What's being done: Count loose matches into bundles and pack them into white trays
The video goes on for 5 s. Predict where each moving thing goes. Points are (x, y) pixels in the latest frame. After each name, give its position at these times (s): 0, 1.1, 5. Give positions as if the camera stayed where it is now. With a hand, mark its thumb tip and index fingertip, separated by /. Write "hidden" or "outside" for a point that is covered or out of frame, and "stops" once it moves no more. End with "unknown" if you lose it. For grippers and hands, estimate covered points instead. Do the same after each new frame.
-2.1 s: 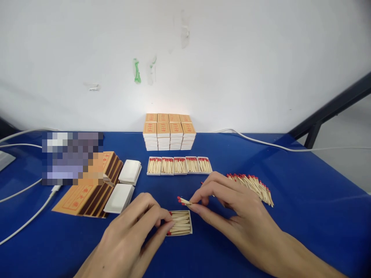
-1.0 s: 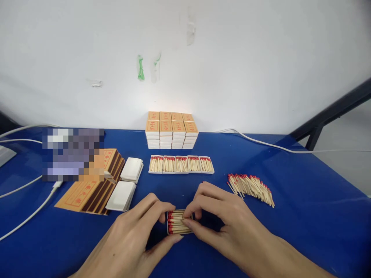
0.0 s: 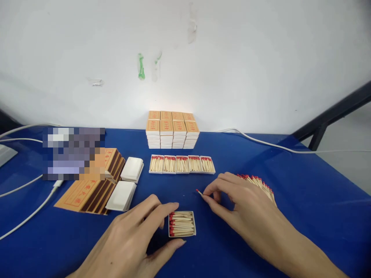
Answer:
white tray filled with matches: (182, 224) (185, 219) (153, 183)
empty white tray: (121, 194) (121, 194) (177, 228)
left hand: (177, 231)/(177, 208) (164, 219)/(179, 195) (161, 237)/(194, 222)
right hand: (206, 193)/(208, 201) (196, 233)/(182, 208) (199, 231)/(192, 238)

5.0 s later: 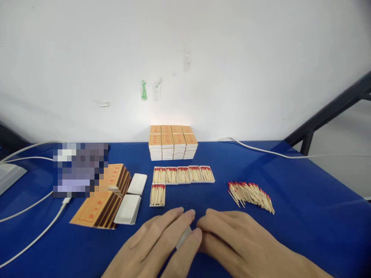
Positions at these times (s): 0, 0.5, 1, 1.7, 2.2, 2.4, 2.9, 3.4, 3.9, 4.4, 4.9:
empty white tray: (184, 238) (190, 244) (196, 250) stops
right hand: (204, 240)/(198, 247) (239, 202)/(234, 200) (232, 194)/(236, 203) (230, 193)/(236, 204) (234, 202)/(240, 212) (223, 205)/(231, 217) (219, 202)/(225, 213) (222, 202)/(225, 212) (215, 201)/(222, 214) (220, 202)/(224, 210) (232, 197)/(234, 205)

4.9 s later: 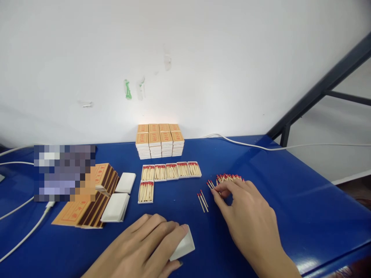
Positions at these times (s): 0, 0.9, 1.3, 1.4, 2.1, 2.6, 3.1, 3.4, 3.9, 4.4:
right hand: (215, 190)/(218, 196) (208, 190)/(200, 191) (218, 193)/(212, 192) (220, 194)/(220, 195) (204, 199)/(210, 207) (217, 189)/(220, 195) (210, 195)/(215, 202) (210, 196)/(214, 204) (217, 204)/(208, 194) (215, 205)/(211, 195)

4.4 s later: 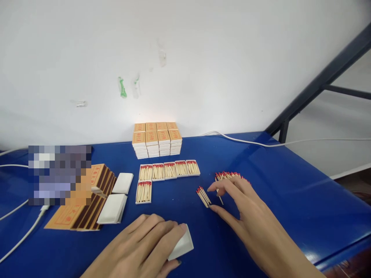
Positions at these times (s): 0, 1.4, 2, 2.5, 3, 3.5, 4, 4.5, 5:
right hand: (214, 203)/(210, 193) (213, 190)/(201, 185) (217, 189)/(210, 187) (220, 195)/(222, 201) (215, 188)/(216, 193) (214, 191)/(217, 201) (217, 192)/(218, 200) (210, 192)/(212, 203) (223, 190)/(226, 199)

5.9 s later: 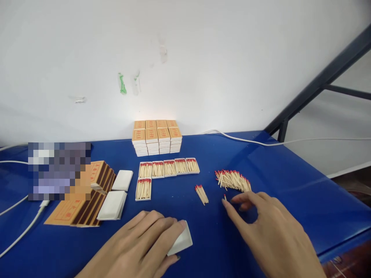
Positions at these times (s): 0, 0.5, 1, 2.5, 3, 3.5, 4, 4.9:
right hand: (227, 199)/(234, 202) (209, 189)/(212, 198) (223, 182)/(221, 185) (211, 196)/(216, 204) (215, 188)/(220, 195) (226, 192)/(226, 198) (207, 191)/(210, 201) (218, 186)/(215, 192)

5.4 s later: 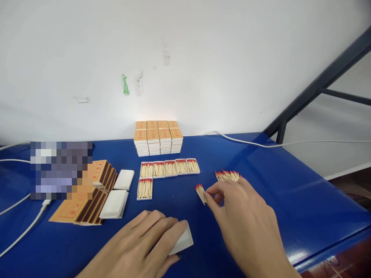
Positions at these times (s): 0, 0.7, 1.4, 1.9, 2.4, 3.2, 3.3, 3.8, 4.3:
right hand: (208, 190)/(209, 202) (204, 188)/(198, 187) (201, 191)/(197, 193) (208, 205)/(201, 185) (204, 201)/(196, 186) (201, 198)/(195, 194) (205, 193)/(201, 189) (223, 181)/(222, 184) (224, 181)/(224, 188)

